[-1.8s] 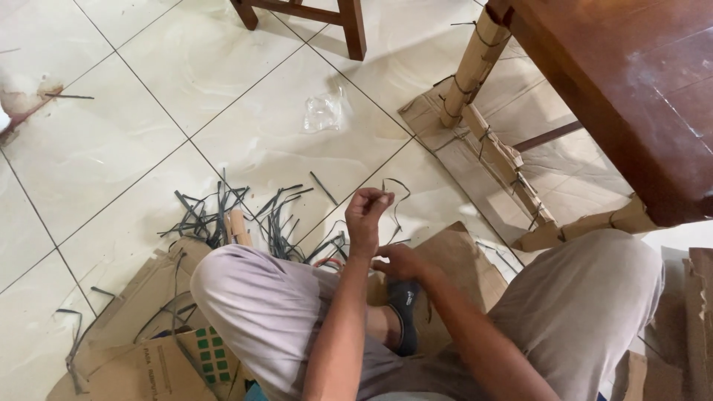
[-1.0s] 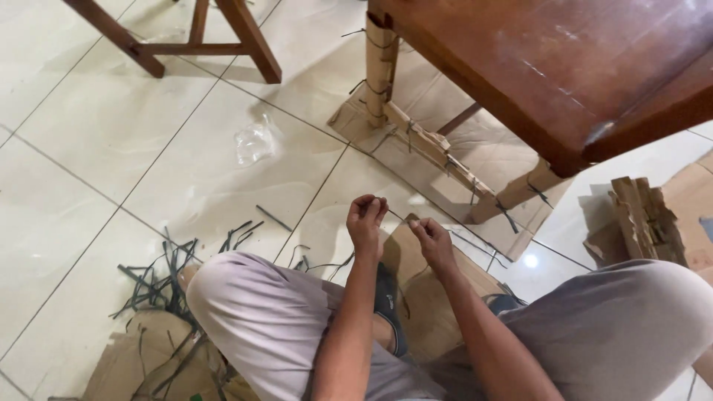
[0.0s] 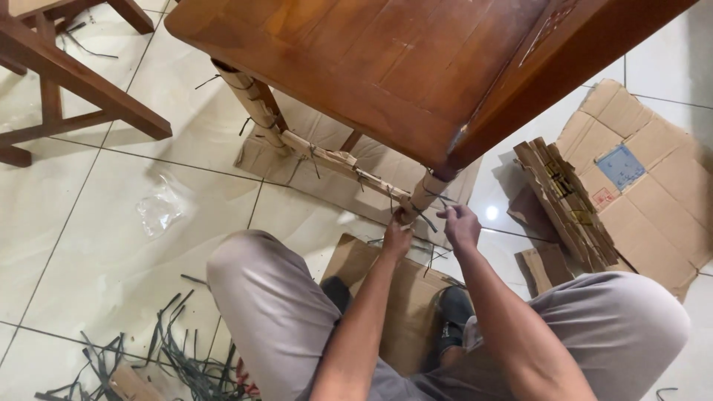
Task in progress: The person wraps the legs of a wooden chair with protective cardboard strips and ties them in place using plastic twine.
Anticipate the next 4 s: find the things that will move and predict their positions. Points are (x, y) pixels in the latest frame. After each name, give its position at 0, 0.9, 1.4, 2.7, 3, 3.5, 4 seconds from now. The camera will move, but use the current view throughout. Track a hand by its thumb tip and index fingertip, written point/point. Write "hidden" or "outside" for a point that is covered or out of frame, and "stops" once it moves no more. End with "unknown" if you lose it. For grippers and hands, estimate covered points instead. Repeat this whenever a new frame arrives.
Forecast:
dark plastic twine piece: (429, 244) (416, 226) (413, 226) (413, 235) (414, 240) (410, 240) (410, 232)
left hand: (413, 230)/(409, 208) (405, 207)/(405, 204) (405, 208)/(403, 210) (422, 233)/(418, 234) (415, 235)/(412, 232) (409, 245)/(413, 241) (406, 235)/(406, 235)
right hand: (446, 210)/(444, 210) (423, 218)/(423, 225) (418, 219)/(419, 220) (414, 252)/(411, 248) (421, 241)/(419, 239) (415, 230)/(415, 232) (422, 234)/(418, 223)

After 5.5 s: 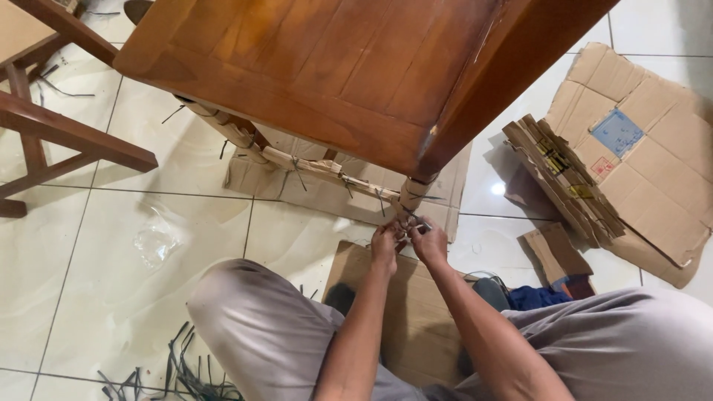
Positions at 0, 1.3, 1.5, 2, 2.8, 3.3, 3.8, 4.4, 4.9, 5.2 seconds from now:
left hand: (399, 223)/(398, 224) (387, 230)/(386, 229) (389, 230)/(390, 230) (395, 237)/(393, 234) (392, 244)/(395, 241) (396, 226)/(397, 227) (403, 225)/(398, 225) (406, 223)/(403, 227) (405, 226)/(405, 224) (406, 236)/(407, 224)
right hand: (409, 231)/(409, 226) (426, 233)/(426, 221) (424, 231)/(426, 218) (429, 225)/(424, 218) (405, 230)/(405, 223) (406, 227)/(406, 224) (408, 227)/(407, 224) stops

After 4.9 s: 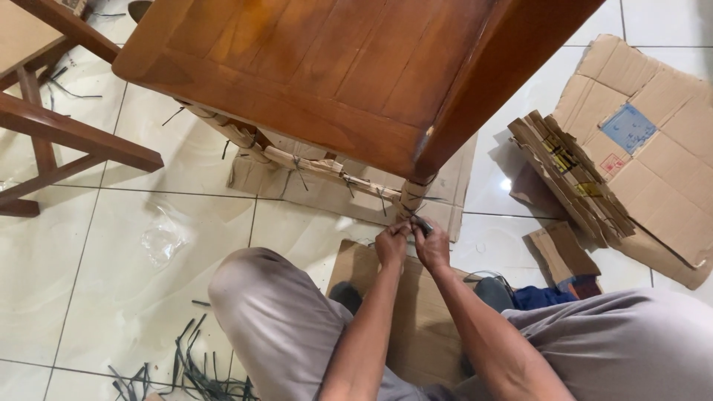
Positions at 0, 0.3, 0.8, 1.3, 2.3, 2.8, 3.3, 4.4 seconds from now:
left hand: (408, 226)/(407, 224) (409, 237)/(410, 225) (409, 239)/(414, 223) (407, 218)/(407, 217) (408, 217)/(405, 218) (394, 216)/(392, 218) (402, 213)/(395, 211) (387, 203)/(385, 200)
right hand: (412, 226)/(412, 221) (415, 226)/(413, 220) (413, 219)/(412, 224) (414, 216)/(413, 222) (412, 215)/(415, 225) (419, 214)/(423, 210) (419, 218)/(420, 218) (433, 205)/(433, 202)

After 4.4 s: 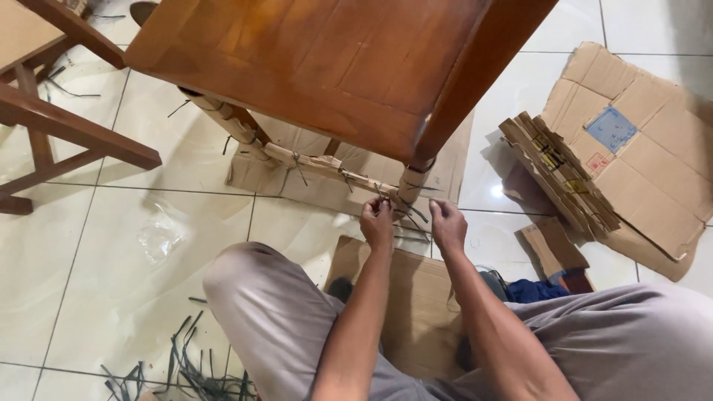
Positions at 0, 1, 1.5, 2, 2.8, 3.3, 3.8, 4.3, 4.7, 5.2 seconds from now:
wooden chair with cardboard-wrapped legs: (351, 69) (357, 48) (313, 36) (323, 34) (333, 28) (346, 17) (337, 29) (333, 43) (334, 57) (327, 60)
left hand: (386, 201)/(384, 199) (450, 161)/(422, 147) (390, 138)/(372, 123) (405, 179)/(350, 165) (409, 182)/(356, 170) (347, 156)/(291, 146) (328, 167)/(274, 159) (283, 158)/(235, 156) (277, 151)/(245, 142) (278, 151)/(251, 144)
right hand: (431, 203)/(431, 200) (432, 156)/(424, 151) (424, 117)/(421, 121) (490, 27)/(480, 32) outside/(469, 1) (520, 21)/(478, 40) (503, 66)/(478, 69) (491, 85)/(471, 80) (483, 111)/(485, 96) (496, 87)/(473, 94)

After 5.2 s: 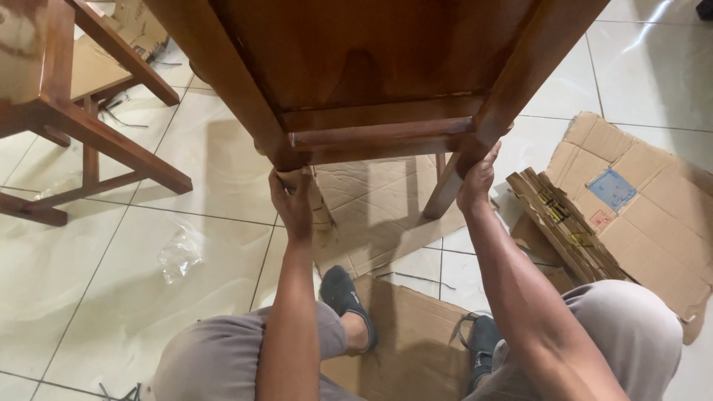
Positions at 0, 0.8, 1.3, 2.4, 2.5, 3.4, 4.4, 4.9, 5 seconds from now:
wooden chair with cardboard-wrapped legs: (368, 95) (352, 110) (372, 77) (412, 95) stops
bundle of folded cardboard strips with yellow print: (566, 228) (566, 228) (566, 228) (566, 228) (566, 228) (554, 266) (553, 265) (573, 276) (578, 277)
left hand: (313, 167)/(289, 159) (317, 202)/(276, 199) (310, 152)/(275, 128) (472, 281)/(470, 279) (474, 284)/(472, 284) (490, 276)/(490, 274) (475, 279)/(474, 275) stops
right hand: (503, 133)/(483, 140) (489, 129)/(469, 140) (466, 175)/(468, 159) (551, 294)/(550, 290) (558, 294)/(564, 290) (585, 299)/(586, 300) (542, 297)/(545, 289) (583, 280)/(581, 285) (600, 282)/(597, 290)

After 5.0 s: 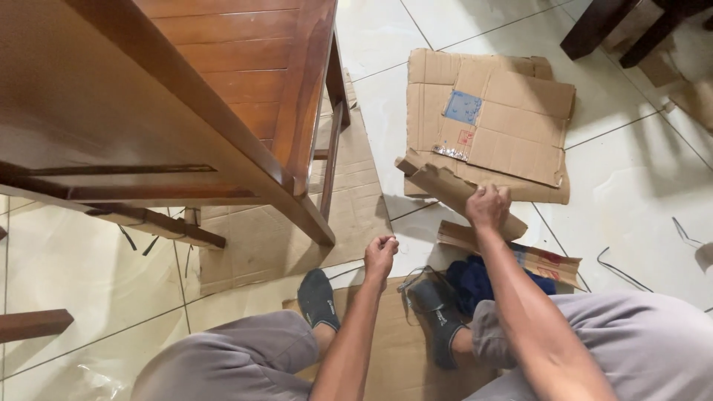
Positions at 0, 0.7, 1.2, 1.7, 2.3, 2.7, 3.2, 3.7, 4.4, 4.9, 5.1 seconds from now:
bundle of folded cardboard strips with yellow print: (459, 196) (415, 165) (415, 165) (461, 194) (458, 197) (453, 194) (451, 214) (452, 212) (490, 179) (516, 157) (472, 173)
curved plain cardboard sleeve: (457, 192) (456, 210) (426, 241) (433, 254) (434, 253) (432, 247) (429, 244) (432, 242) (424, 250) stops
left hand: (394, 241)/(393, 237) (404, 239)/(402, 233) (409, 240)/(400, 238) (425, 270)/(418, 271) (423, 264)/(413, 257) (422, 260)/(416, 254) (425, 263)/(415, 254) (425, 263)/(415, 254) (425, 247)/(417, 239) (438, 236)/(431, 217) (432, 221)/(417, 195)
right hand: (480, 186)/(482, 193) (479, 200)/(470, 206) (439, 219)/(442, 226) (462, 221)/(463, 217) (472, 222)/(468, 221) (466, 215)/(468, 218) (466, 219)/(468, 220) (479, 225)/(477, 221) (508, 204)/(499, 204) (497, 200)/(489, 201) (464, 203)/(459, 208)

